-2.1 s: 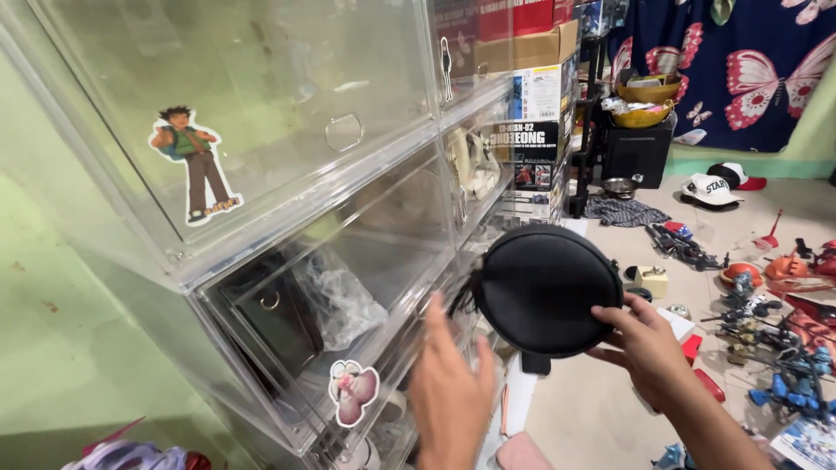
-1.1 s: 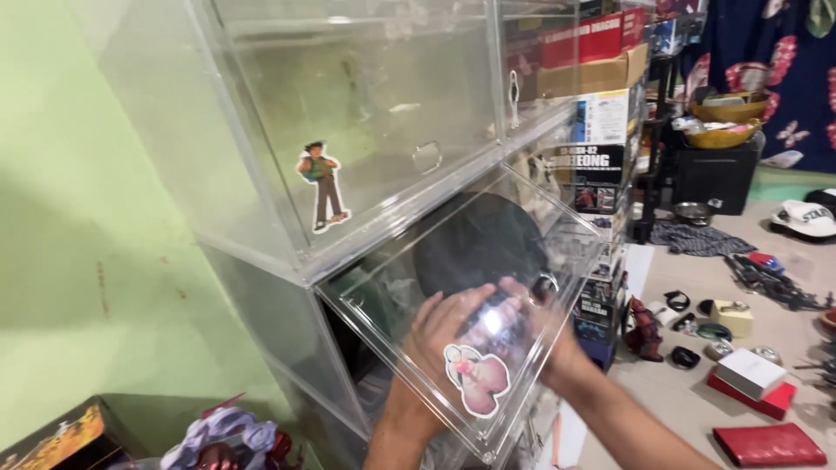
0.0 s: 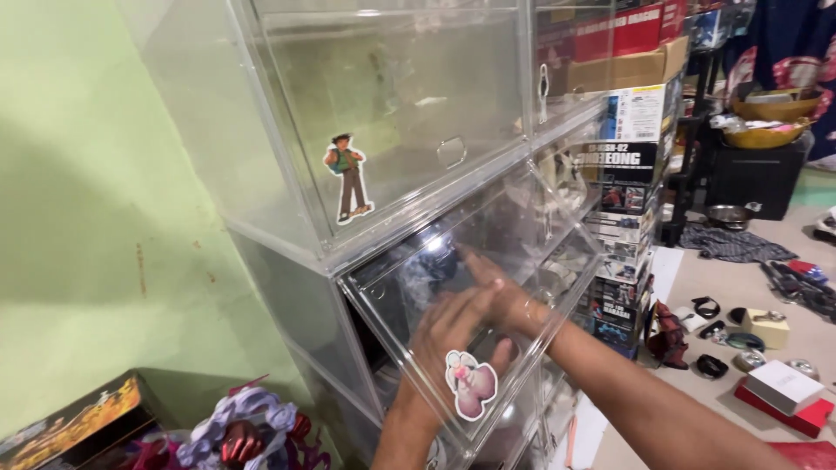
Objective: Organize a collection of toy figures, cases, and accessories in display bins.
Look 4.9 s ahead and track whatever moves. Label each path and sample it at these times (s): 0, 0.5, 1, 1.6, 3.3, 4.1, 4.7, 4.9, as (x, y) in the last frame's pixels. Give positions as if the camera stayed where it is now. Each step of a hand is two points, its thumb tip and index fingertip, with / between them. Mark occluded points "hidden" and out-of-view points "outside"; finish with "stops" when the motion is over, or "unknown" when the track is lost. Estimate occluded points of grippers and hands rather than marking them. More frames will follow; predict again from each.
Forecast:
round black bag: (428, 268) (448, 239) (440, 260) (422, 248) stops
small black wallet: hidden hidden hidden hidden (614, 384) (631, 429) (633, 457) (641, 469)
clear bin door with pink sticker: (473, 298) (456, 289) (479, 287) (413, 275) hidden hidden hidden hidden
left hand: (508, 349)/(495, 284) (540, 353)/(502, 278) (565, 371)/(519, 286) (549, 362)/(517, 310) unknown
right hand: (454, 303)/(460, 252) (453, 275)/(467, 224) (455, 287)/(449, 234) (496, 324)/(493, 259) (623, 420)/(611, 388) (627, 455)/(618, 429) outside/(633, 468) outside/(646, 469)

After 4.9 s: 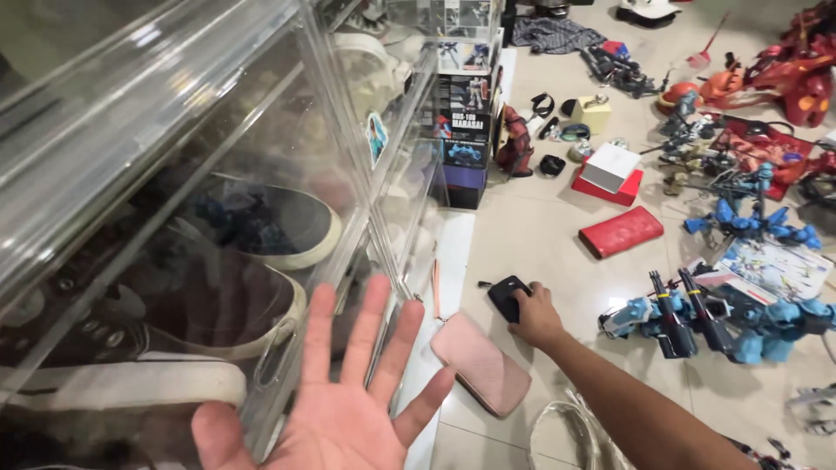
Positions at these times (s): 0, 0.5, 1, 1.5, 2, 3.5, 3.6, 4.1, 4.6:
small black wallet: (511, 298) (523, 286) (553, 224) (531, 132) (448, 130) outside outside outside hidden
left hand: (206, 402)/(337, 282) (398, 407)/(347, 291) (303, 396)/(233, 247) (33, 330)/outside unknown
right hand: (512, 328)/(515, 295) (530, 316)/(545, 262) (569, 238)/(567, 182) (561, 106)/(554, 73) (498, 138)/(486, 93) outside outside outside (109, 162)/outside

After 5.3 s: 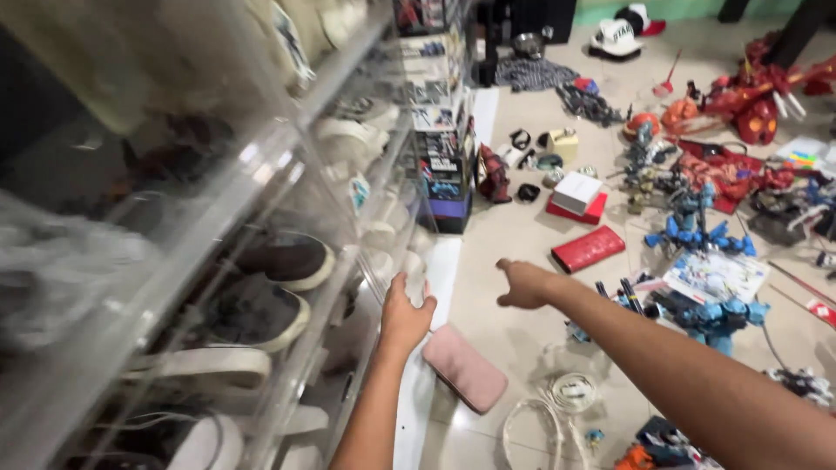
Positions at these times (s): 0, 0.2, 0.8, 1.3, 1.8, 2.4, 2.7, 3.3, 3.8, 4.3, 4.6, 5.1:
pink wallet with wrist strap: (464, 368) (468, 367) (472, 317) (452, 202) (402, 150) (392, 162) (358, 157) (197, 54) (197, 66) (209, 62) (207, 69) (227, 61)
clear bin door with pink sticker: (118, 183) (118, 183) (118, 183) (118, 183) (118, 183) (113, 194) (151, 214) (213, 194) (239, 203) (238, 209) (227, 205) (94, 194)
left hand: (432, 299)/(404, 273) (445, 340)/(414, 318) (467, 321)/(453, 308) (428, 226)/(392, 184) (294, 232)/(129, 193) (301, 216)/(190, 173) (324, 222)/(202, 151) (340, 222)/(317, 138) (342, 244)/(337, 193) (331, 249)/(330, 206) (330, 251)/(328, 211) (364, 253)/(290, 208)
right hand: (497, 302)/(496, 263) (522, 300)/(513, 264) (530, 303)/(517, 272) (478, 201)/(482, 177) (462, 146)/(463, 141) (455, 164)/(442, 174) (435, 170)/(416, 180) (247, 107)/(248, 93) (224, 88)/(252, 57) (215, 110)/(221, 77) (199, 157)/(225, 132) (362, 211)/(353, 172)

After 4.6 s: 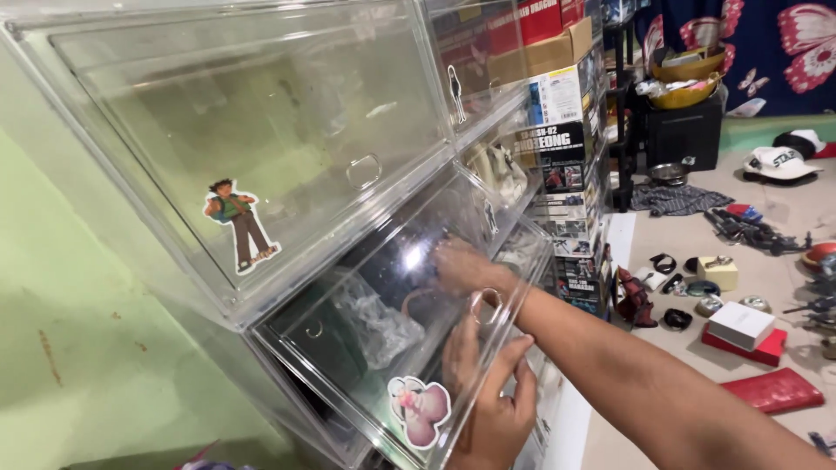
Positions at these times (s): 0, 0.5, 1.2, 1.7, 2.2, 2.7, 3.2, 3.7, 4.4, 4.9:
pink wallet with wrist strap: (438, 242) (458, 246) stops
long red wallet: (773, 392) (773, 392) (773, 392) (757, 375) (634, 463) outside outside (630, 395) (612, 299) (610, 287)
clear bin door with pink sticker: (411, 316) (421, 286) stops
left hand: (523, 370)/(527, 345) (538, 374)/(497, 337) (636, 376)/(607, 347) (615, 387)/(590, 365) (602, 411)/(578, 389) (585, 443)/(560, 417) (575, 443)/(549, 415) (579, 413)/(550, 384) (548, 323)/(496, 283) (530, 329)/(476, 296)
right hand: (422, 291)/(436, 275) (528, 341)/(524, 312) (716, 423)/(715, 394) (734, 437)/(737, 429) outside/(640, 466) outside outside (631, 382)/(620, 367) (657, 302)/(644, 280) (653, 293)/(645, 276)

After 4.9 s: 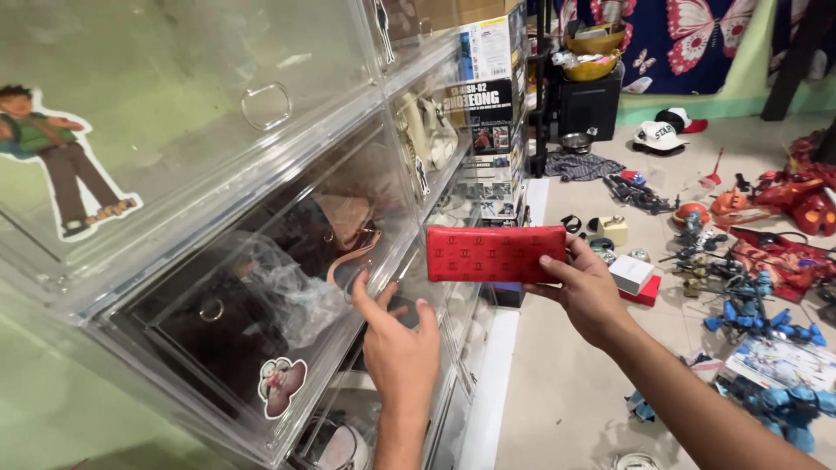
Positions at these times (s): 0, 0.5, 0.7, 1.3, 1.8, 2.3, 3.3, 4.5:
long red wallet: (496, 253) (509, 245) (528, 249) (414, 214) (356, 203) (308, 186) stops
white bag strap: outside outside outside outside outside outside outside (557, 390)
clear bin door with pink sticker: (281, 261) (276, 271) (283, 285) (342, 287) (353, 282) (251, 263) stops
left hand: (422, 303)/(362, 271) (438, 313)/(395, 273) (456, 318)/(446, 286) (470, 318)/(457, 300) (475, 329)/(459, 300) (438, 318)/(430, 302) (568, 440)/(563, 433) (544, 362)/(549, 363)
right hand: (546, 256)/(539, 240) (558, 254)/(554, 237) (575, 259)/(570, 248) (457, 248)/(467, 219) (363, 225)/(384, 206) (515, 297)/(516, 272) (601, 460)/(583, 420) (589, 428)/(582, 427)

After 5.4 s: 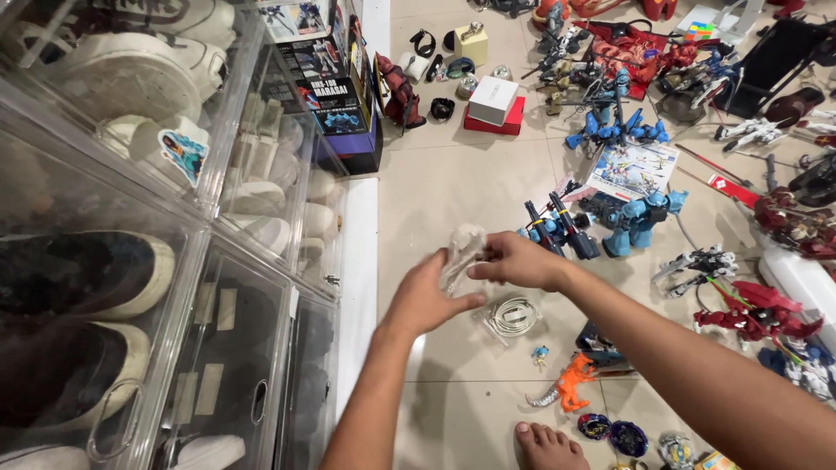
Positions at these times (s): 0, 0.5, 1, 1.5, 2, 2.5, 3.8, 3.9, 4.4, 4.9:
white bag strap: (460, 261) (342, 245) (317, 249) (203, 125) outside outside outside outside hidden hidden
coiled white strap in plastic bag: (513, 316) (487, 313) (437, 289) (266, 128) outside outside outside outside outside hidden
left hand: (463, 278)/(448, 246) (369, 260)/(366, 261) (347, 260)/(344, 262) (269, 157)/(227, 151) (172, 48)/(127, 5) outside outside outside outside outside
right hand: (470, 275)/(461, 264) (487, 303)/(470, 292) (440, 280)/(448, 272) (310, 121)/(305, 126) (164, 14)/(144, 25) outside outside outside outside outside

